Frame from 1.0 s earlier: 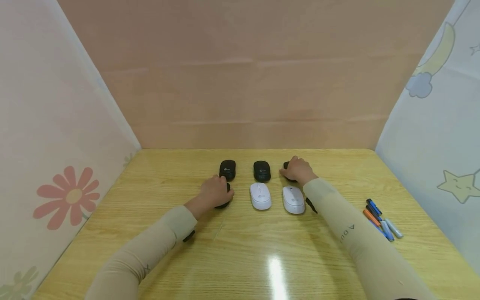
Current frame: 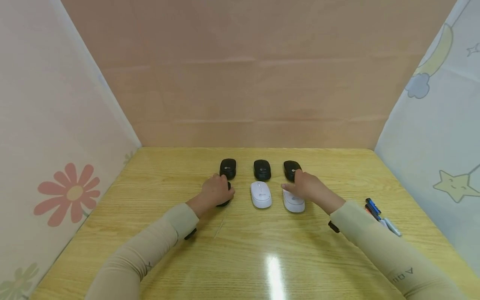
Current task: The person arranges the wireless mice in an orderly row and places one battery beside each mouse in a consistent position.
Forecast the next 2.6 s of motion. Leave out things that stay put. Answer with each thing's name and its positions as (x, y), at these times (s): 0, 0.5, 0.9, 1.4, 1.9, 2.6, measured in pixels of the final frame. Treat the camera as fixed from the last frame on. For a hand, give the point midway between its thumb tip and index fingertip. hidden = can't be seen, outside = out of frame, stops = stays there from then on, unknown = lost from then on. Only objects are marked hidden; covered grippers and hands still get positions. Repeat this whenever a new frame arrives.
right hand: (296, 180) (293, 194) (297, 195) (301, 196) (300, 195) (310, 191)

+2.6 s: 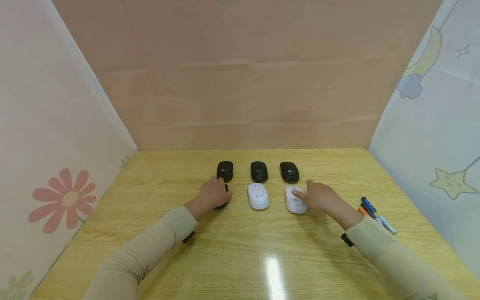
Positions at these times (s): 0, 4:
right hand: (307, 191) (378, 206)

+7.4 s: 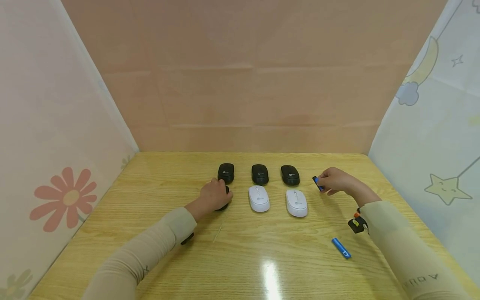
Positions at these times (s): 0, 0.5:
blue and black battery: (319, 183) (309, 178)

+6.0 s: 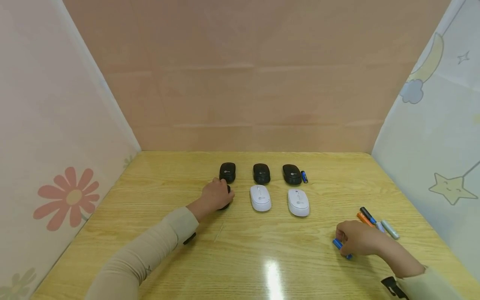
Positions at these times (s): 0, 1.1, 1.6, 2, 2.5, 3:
bright blue battery: (342, 248) (336, 238) (326, 217) (316, 199) (301, 179) hidden
right hand: (346, 251) (340, 239) (330, 219) (320, 201) (304, 179) unknown

